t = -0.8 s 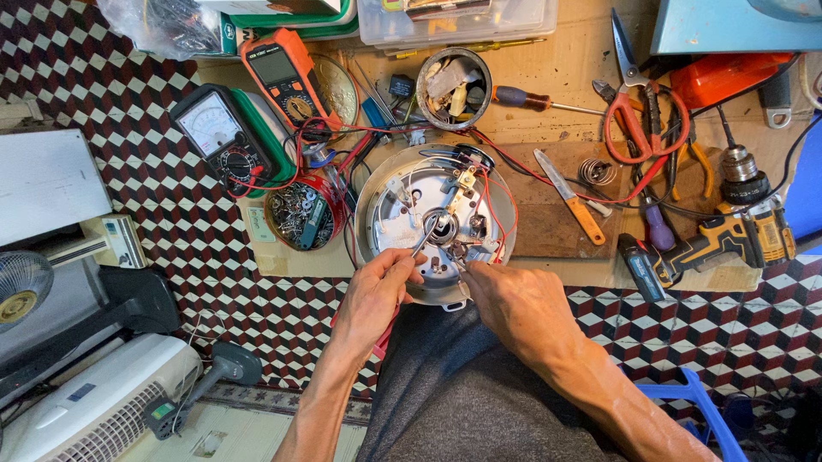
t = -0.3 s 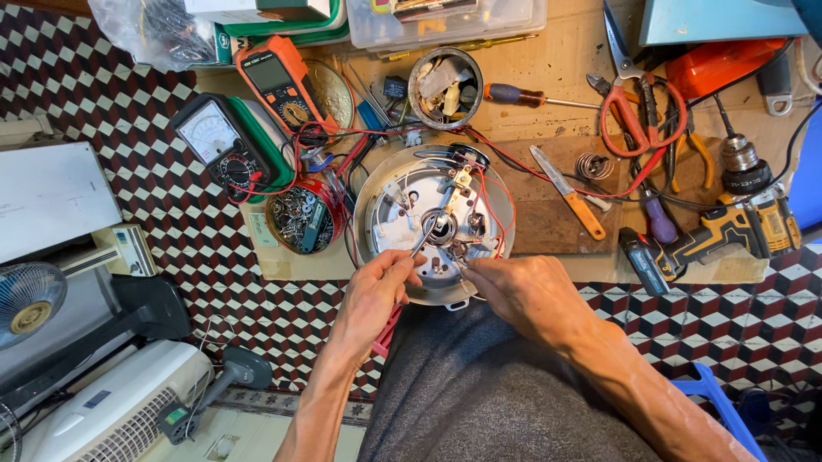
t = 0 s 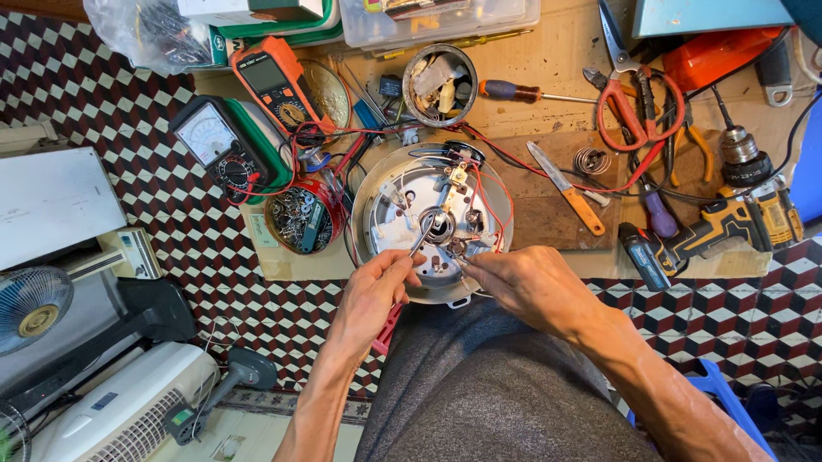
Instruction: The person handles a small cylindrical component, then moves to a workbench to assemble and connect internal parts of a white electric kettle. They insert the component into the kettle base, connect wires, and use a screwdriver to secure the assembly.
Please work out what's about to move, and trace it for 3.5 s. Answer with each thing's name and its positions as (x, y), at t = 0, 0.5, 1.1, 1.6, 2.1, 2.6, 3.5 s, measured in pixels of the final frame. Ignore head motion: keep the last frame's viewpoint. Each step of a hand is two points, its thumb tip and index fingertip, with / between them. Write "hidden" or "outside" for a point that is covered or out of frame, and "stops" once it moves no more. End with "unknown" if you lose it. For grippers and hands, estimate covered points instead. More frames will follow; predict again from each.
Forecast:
right hand: (471, 275)/(477, 274) (470, 279)/(462, 268) (463, 279)/(461, 269) (451, 281)/(461, 281) (465, 282)/(468, 272) (461, 272)/(472, 268) (458, 270)/(469, 265)

